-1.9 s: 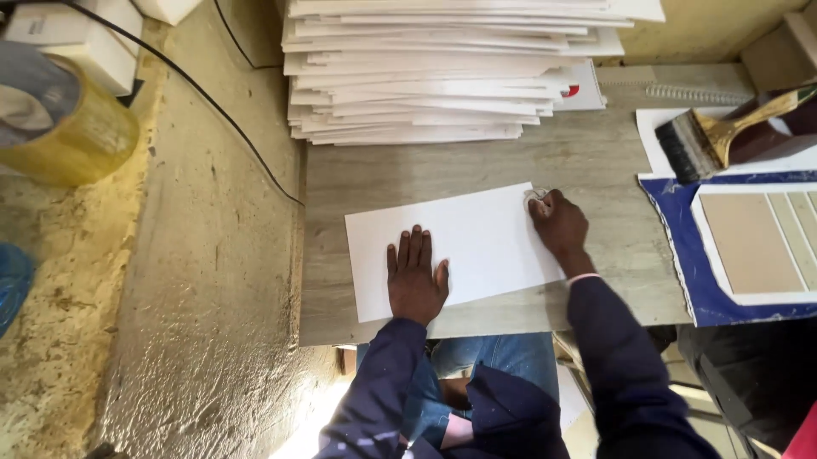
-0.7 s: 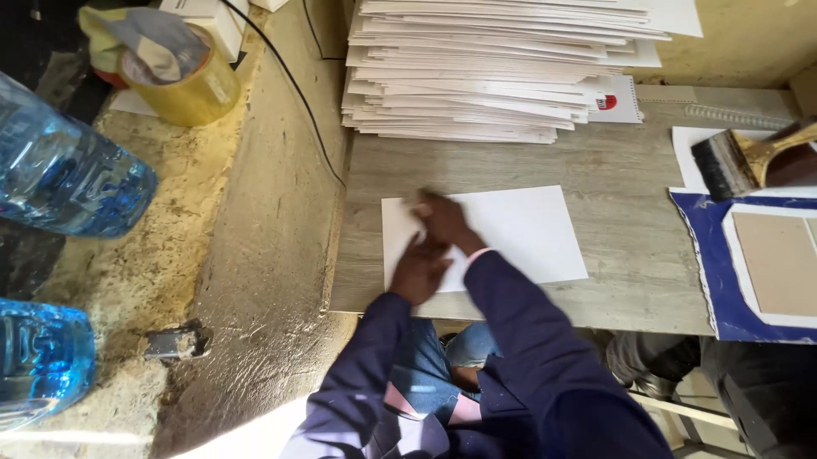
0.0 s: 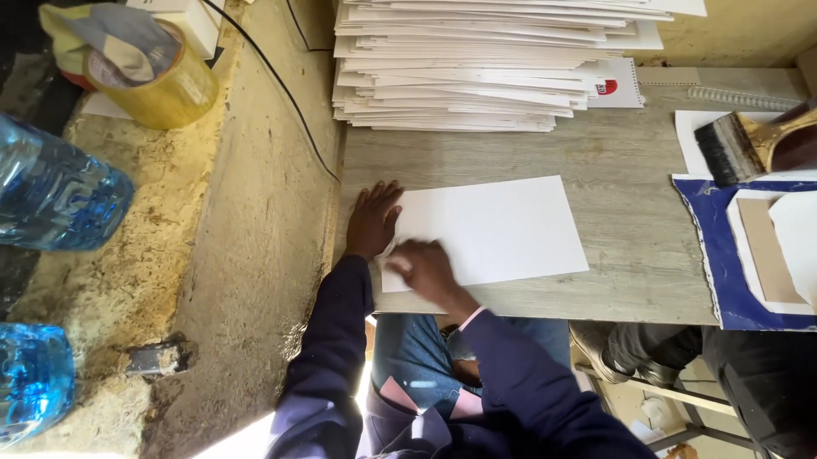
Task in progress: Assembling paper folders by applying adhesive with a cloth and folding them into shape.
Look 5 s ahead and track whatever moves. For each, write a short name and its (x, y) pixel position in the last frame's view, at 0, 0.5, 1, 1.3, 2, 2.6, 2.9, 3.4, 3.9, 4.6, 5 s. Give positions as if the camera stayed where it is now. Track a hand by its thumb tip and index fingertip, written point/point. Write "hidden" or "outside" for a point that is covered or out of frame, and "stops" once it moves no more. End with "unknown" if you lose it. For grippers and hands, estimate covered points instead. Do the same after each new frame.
white paper-covered cardboard folder: (483, 233) (481, 242) (480, 254) (432, 247) (486, 296) outside outside outside outside outside outside
crumpled white cloth: (389, 264) (387, 265) (583, 274) (467, 310) (343, 276) (378, 263) stops
left hand: (401, 206)/(404, 191) (399, 202)/(402, 188) (402, 211)/(401, 194) (471, 317)/(476, 284) (343, 271)/(337, 261) (376, 269)/(374, 254) stops
right hand: (386, 265)/(389, 259) (384, 266)/(386, 265) (579, 279)/(588, 283) (472, 306)/(463, 306) (496, 349)/(486, 294) outside (496, 8)/(475, 33) outside outside outside unknown

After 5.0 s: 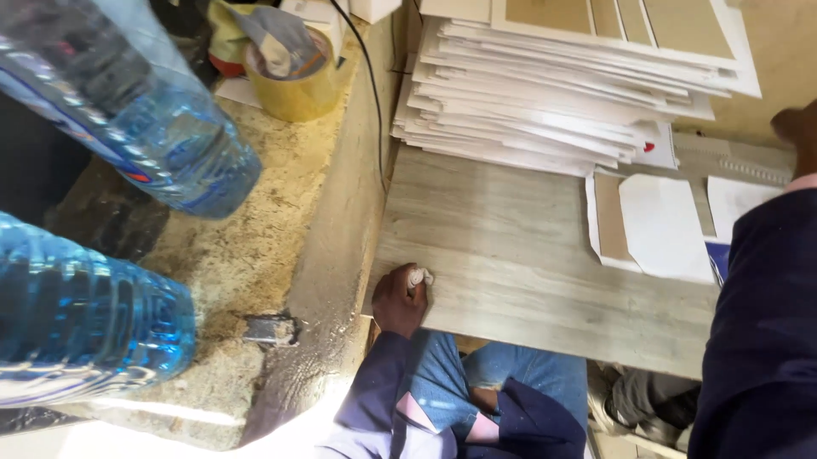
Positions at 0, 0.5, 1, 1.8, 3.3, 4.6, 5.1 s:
crumpled white cloth: (419, 277) (409, 272) (529, 205) (557, 186) stops
white folder with brown cardboard panels: (648, 226) (722, 244) (697, 310) (519, 352) (571, 321) (531, 291) (537, 294)
left hand: (418, 277)/(415, 265) (416, 280)/(415, 265) (561, 210)/(551, 191) (455, 356)/(446, 346) (439, 235)/(430, 225) (492, 263)/(500, 244) (490, 262)/(499, 247)

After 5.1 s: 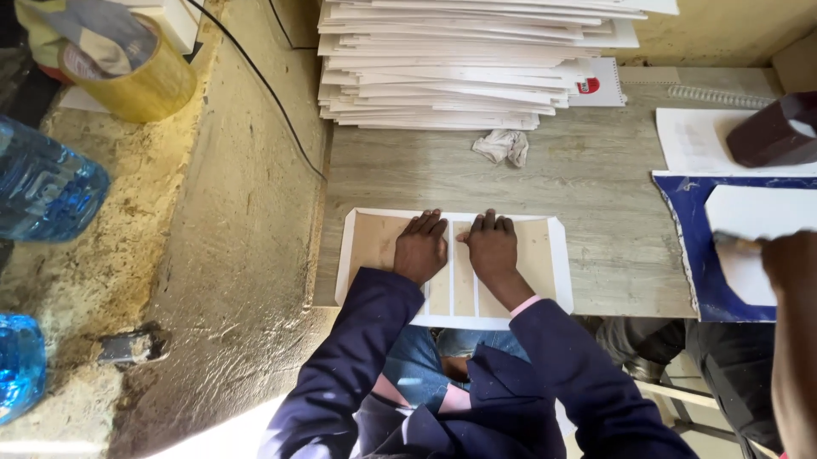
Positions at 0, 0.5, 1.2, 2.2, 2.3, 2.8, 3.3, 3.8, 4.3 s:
crumpled white cloth: (502, 148) (502, 148) (502, 148) (523, 223) (544, 219) (500, 156) stops
white folder with brown cardboard panels: (454, 269) (451, 271) (455, 270) (456, 274) (456, 276) (454, 288) (451, 305) (496, 266) (460, 255)
left hand: (440, 239)/(447, 223) (420, 231)/(420, 222) (411, 229)/(399, 210) (396, 232)/(398, 224) (395, 234)/(397, 228) (423, 352)/(415, 357) (398, 284)/(395, 274) (416, 316)/(408, 301) (387, 211)/(375, 207)
right hand: (460, 238)/(480, 221) (462, 242)/(499, 212) (471, 246)/(512, 218) (521, 228)/(526, 226) (547, 226)/(548, 222) (498, 233)/(511, 235) (411, 263)/(397, 198) (534, 194)/(526, 175) (540, 210)/(542, 203)

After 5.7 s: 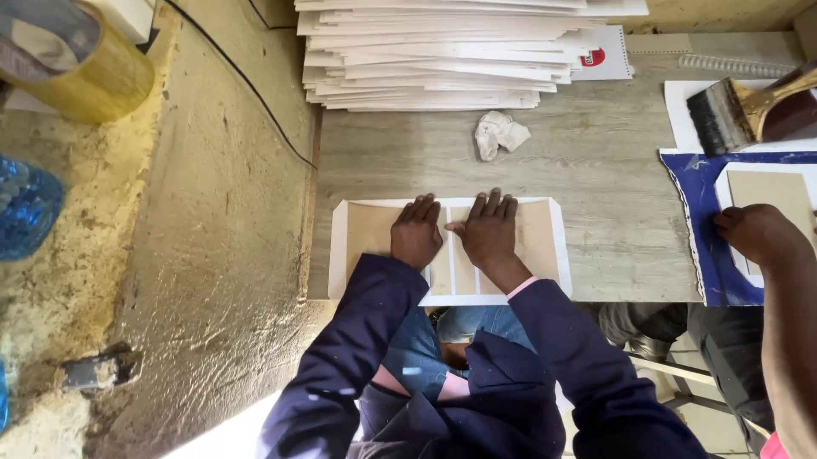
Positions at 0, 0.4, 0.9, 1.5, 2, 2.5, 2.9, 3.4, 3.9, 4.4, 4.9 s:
crumpled white cloth: (499, 134) (499, 134) (499, 134) (442, 185) (444, 193) (548, 203) (440, 197) (431, 212) (418, 206) (371, 192) (555, 209)
white folder with brown cardboard panels: (449, 251) (447, 247) (449, 251) (447, 250) (446, 258) (447, 257) (447, 261) (447, 266) stops
left hand: (433, 221)/(439, 203) (393, 213)/(384, 199) (405, 214)/(398, 198) (411, 217)/(409, 204) (411, 220)/(412, 207) (409, 218)/(411, 207) (411, 219)/(412, 209) (411, 221)/(412, 213) (399, 217)/(390, 203) (409, 227)/(405, 228) (405, 288)/(405, 287)
right hand: (448, 224)/(481, 199) (453, 224)/(482, 208) (473, 227)/(510, 204) (443, 208)/(442, 199) (439, 207)/(443, 201) (543, 218)/(545, 211) (439, 213)/(442, 204) (428, 228)/(430, 223) (414, 224)/(415, 219) (367, 207)/(372, 205) (552, 218)/(552, 218)

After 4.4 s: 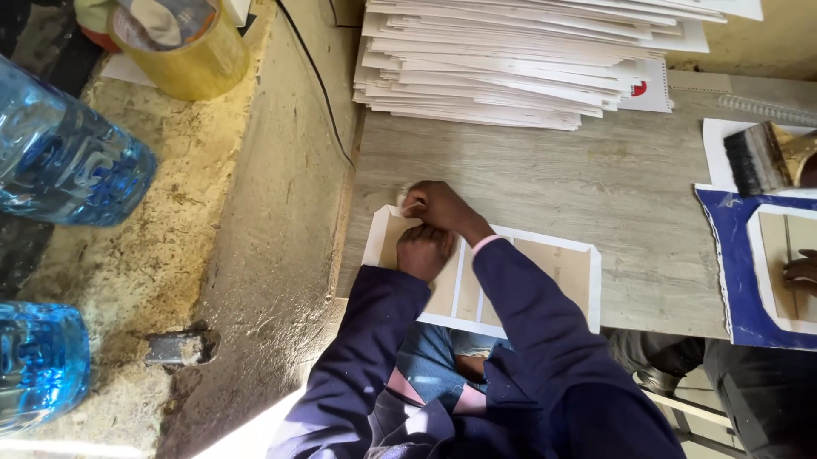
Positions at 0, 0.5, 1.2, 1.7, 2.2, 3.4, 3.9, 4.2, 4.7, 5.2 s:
crumpled white cloth: (407, 198) (589, 233) (570, 168) stops
white folder with brown cardboard panels: (475, 278) (486, 282) (477, 311) (487, 298) (482, 297) (477, 303) (469, 292) stops
left hand: (446, 237)/(441, 236) (444, 296)/(444, 296) (372, 300)/(381, 294) (421, 199)/(424, 191) (434, 185)/(433, 177) (434, 206)/(433, 202) (425, 191)/(427, 187) (435, 204)/(438, 197) (447, 216)/(445, 201) (442, 219)/(441, 197)
right hand: (407, 212)/(412, 211) (593, 242)/(592, 241) (495, 262)/(516, 261) (544, 184)/(537, 178) (562, 197)/(555, 193) (554, 208)/(544, 210) (515, 193)/(511, 189) (448, 214)/(460, 184) (455, 221)/(458, 208) (501, 214)/(507, 209)

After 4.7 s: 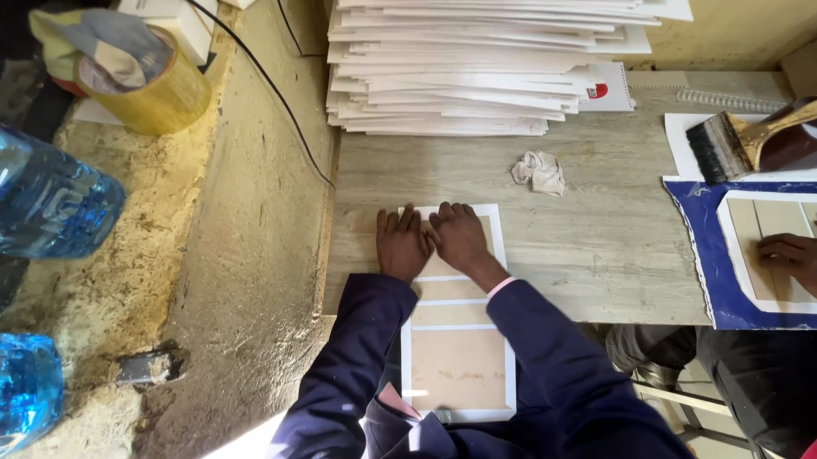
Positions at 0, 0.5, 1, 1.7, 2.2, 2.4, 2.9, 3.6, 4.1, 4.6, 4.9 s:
crumpled white cloth: (539, 172) (539, 172) (411, 216) (535, 171) stops
white folder with brown cardboard panels: (453, 306) (453, 307) (451, 305) (453, 311) (471, 271) (470, 289) (463, 300) (462, 304) (464, 305) stops
left hand: (420, 230)/(417, 216) (415, 233)/(413, 212) (412, 234)/(412, 237) (369, 226)/(379, 219) (374, 240)/(377, 236) (364, 236)/(373, 254) (389, 213)/(395, 201) (401, 215)/(402, 208) (400, 225)/(402, 214) (406, 228)/(408, 216) (408, 214)/(411, 205)
right hand: (431, 235)/(433, 222) (474, 223)/(480, 218) (420, 214)/(422, 218) (398, 382)/(389, 383) (575, 220)/(572, 211) (545, 214)/(550, 216) (524, 209)/(513, 204) (518, 202)/(514, 205) (517, 203)/(512, 210) (524, 204)/(520, 210) (519, 202)/(510, 202)

